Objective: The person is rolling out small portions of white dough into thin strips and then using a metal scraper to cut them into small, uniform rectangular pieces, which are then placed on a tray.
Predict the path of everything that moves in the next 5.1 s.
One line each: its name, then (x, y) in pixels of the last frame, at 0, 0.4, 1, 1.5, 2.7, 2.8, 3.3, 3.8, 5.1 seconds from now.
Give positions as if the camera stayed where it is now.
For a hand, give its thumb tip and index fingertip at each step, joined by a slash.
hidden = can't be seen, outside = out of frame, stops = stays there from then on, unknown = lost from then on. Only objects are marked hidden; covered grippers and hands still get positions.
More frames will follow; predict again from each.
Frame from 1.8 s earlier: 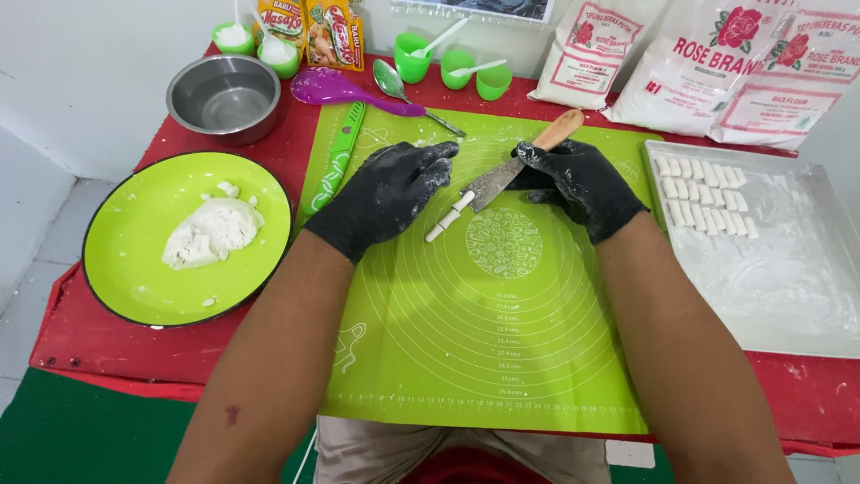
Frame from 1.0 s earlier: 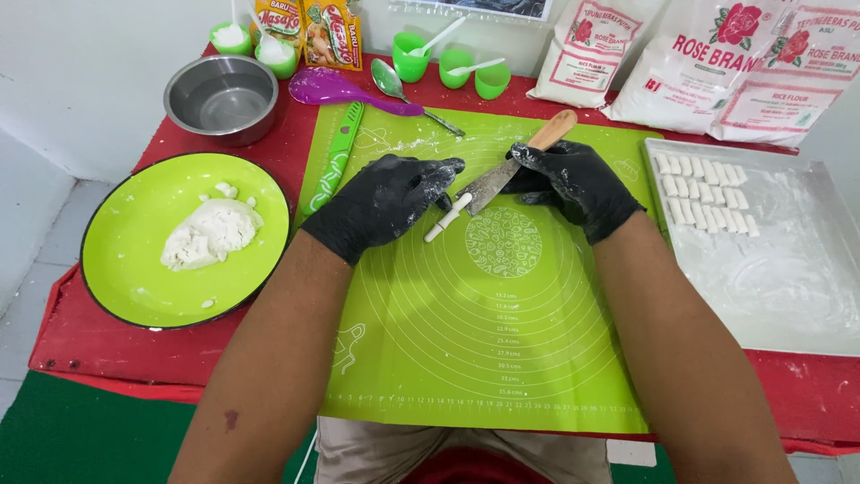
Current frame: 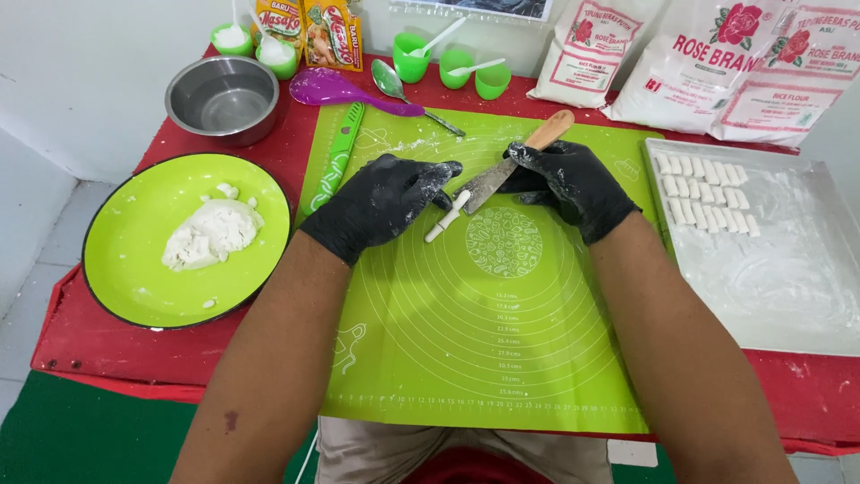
metal scraper with wooden handle: (513, 160) (511, 161) (509, 162) (512, 159) (508, 121) (499, 119) (536, 203) (802, 260) (781, 209)
small white dough piece: (461, 200) (461, 199) (461, 200) (461, 193) (432, 124) (420, 113) (497, 172) (788, 207) (771, 187)
left hand: (451, 185)/(460, 171) (441, 187)/(457, 171) (432, 188)/(455, 167) (430, 186)/(452, 163) (477, 137)/(458, 113) (465, 128)/(454, 113) (527, 215)/(524, 183) (501, 223)/(512, 139) (483, 216)/(497, 133)
right hand: (515, 152)/(516, 157) (513, 160)/(515, 157) (503, 150)/(510, 157) (507, 148)/(514, 157) (557, 117)/(527, 112) (579, 102)/(535, 100) (548, 227)/(555, 188) (797, 267)/(787, 230) (774, 212)/(772, 193)

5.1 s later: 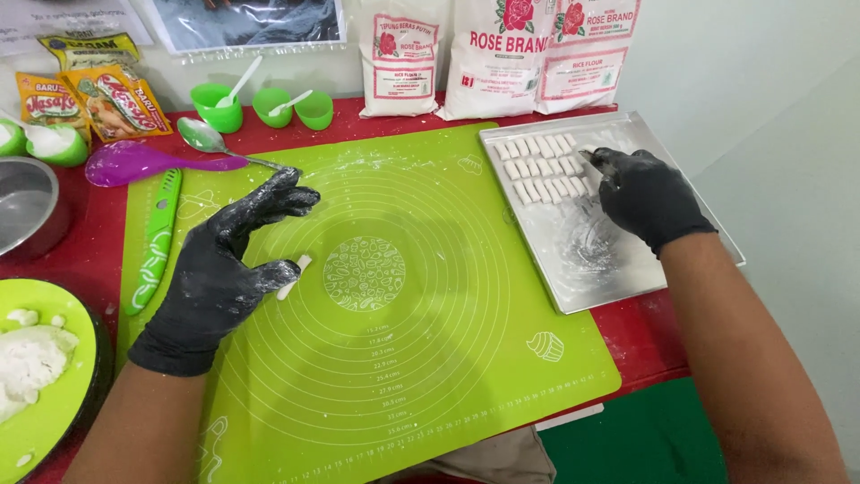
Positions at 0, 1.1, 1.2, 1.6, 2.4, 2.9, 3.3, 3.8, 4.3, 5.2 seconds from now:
metal scraper with wooden handle: (602, 165) (601, 173) (609, 172) (626, 146) (617, 149) (585, 119) (317, 198) (330, 182) (350, 193) (339, 202)
left hand: (307, 264)/(290, 178) (303, 265)/(285, 175) (301, 266)/(285, 175) (302, 268)/(286, 176) (296, 271)/(284, 177) (256, 203)/(262, 173) (283, 229)/(287, 207) (289, 221)/(286, 214) (275, 230)/(283, 229) (270, 229)/(284, 235)
right hand: (596, 171)/(593, 152) (630, 198)/(603, 173) (637, 195)/(605, 172) (620, 160)/(614, 157) (615, 172)/(597, 165) (590, 164)/(583, 126) (299, 218)/(281, 214) (310, 197)/(317, 189) (334, 214)/(346, 207) (324, 217)/(338, 212)

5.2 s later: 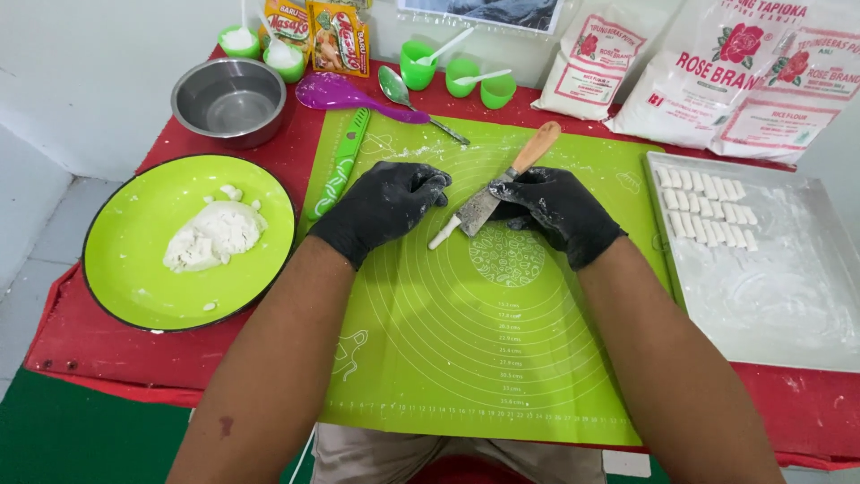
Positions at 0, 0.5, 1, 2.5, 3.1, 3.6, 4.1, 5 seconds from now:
metal scraper with wooden handle: (507, 179) (498, 188) (498, 184) (538, 207) (822, 312) (792, 264) (776, 250) (753, 256)
small white dough piece: (450, 226) (451, 227) (453, 215) (510, 168) (823, 285) (788, 241) (767, 238) (755, 243)
left hand: (441, 184)/(445, 193) (439, 184)/(444, 196) (434, 183)/(444, 171) (517, 219)/(510, 187) (449, 151)/(451, 99) (438, 149)/(438, 100) stops
right hand: (492, 188)/(499, 188) (480, 199)/(487, 197) (493, 189)/(492, 190) (544, 228)/(550, 185) (819, 326)/(823, 297) (794, 285)/(793, 248) (792, 272)/(771, 239) (797, 295)/(758, 253)

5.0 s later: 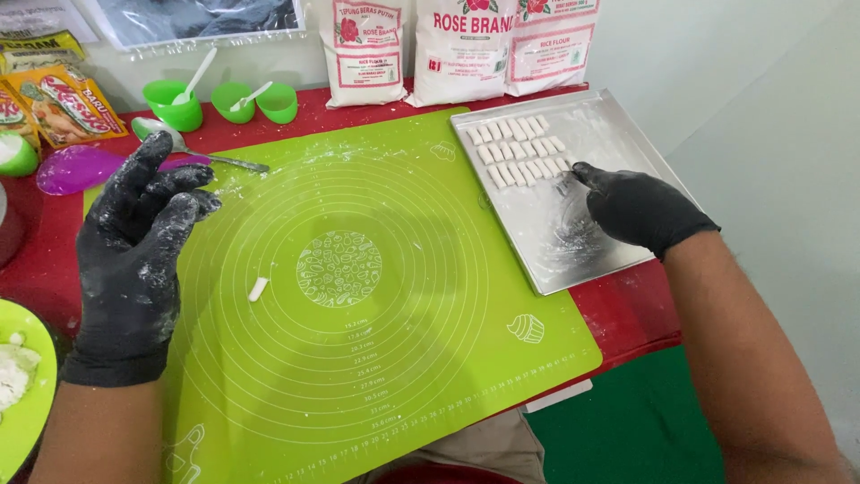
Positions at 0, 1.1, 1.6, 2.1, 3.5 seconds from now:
metal scraper with wooden handle: (572, 176) (581, 186) (628, 183) (606, 170) (603, 162)
right hand: (614, 197)/(576, 172) (613, 202)/(585, 182) (631, 193)/(619, 175) (625, 168)/(616, 166) (617, 142)/(618, 144)

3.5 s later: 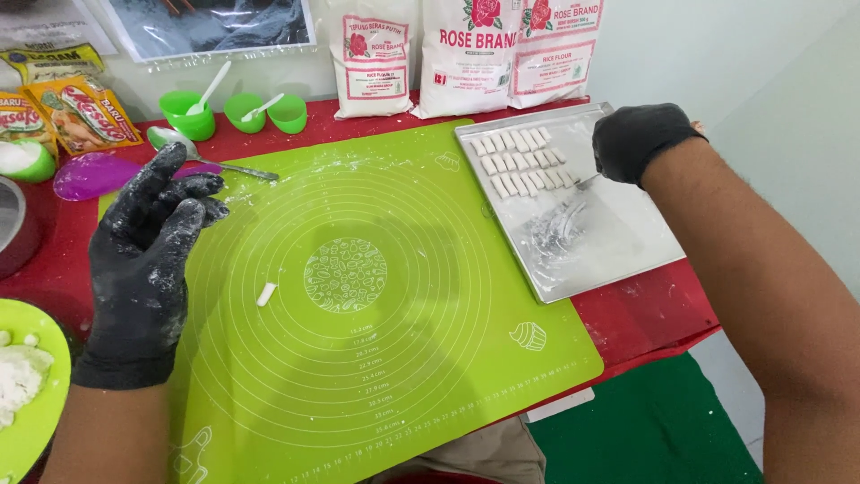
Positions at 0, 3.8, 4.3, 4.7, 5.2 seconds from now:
metal scraper with wooden handle: (602, 172) hidden hidden hidden (329, 216)
right hand: (616, 152)/(617, 154) (609, 163)/(582, 149) (612, 166)/(588, 153) (608, 146)/(601, 133) (559, 132)/(553, 102)

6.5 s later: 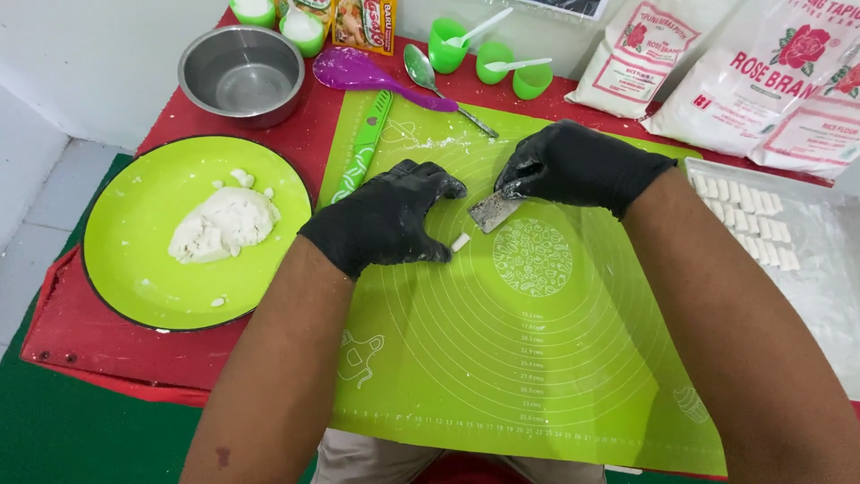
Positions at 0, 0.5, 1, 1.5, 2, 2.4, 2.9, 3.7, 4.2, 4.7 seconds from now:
metal scraper with wooden handle: (511, 196) (499, 209) (499, 207) (498, 211) (498, 211) (493, 216) (491, 216) (487, 225) (502, 220) (833, 261)
small white dough piece: (460, 242) (460, 242) (460, 242) (460, 242) (460, 242) (460, 242) (458, 243) (455, 246) (462, 234) (796, 223)
left hand: (446, 258)/(454, 200) (442, 266)/(455, 198) (442, 264)/(455, 196) (443, 264)/(456, 197) (442, 266)/(456, 195) (443, 266)/(459, 195) (444, 265)/(457, 197) (439, 285)/(457, 197) (436, 295)/(459, 186) (458, 263)/(473, 165)
right hand: (505, 186)/(502, 182) (490, 194)/(493, 192) (494, 197)/(492, 190) (493, 202)/(487, 196) (492, 200)/(492, 194) (490, 206)/(485, 199) (486, 208)/(478, 203) (481, 216)/(476, 208) (507, 213)/(492, 204) (818, 282)/(820, 232)

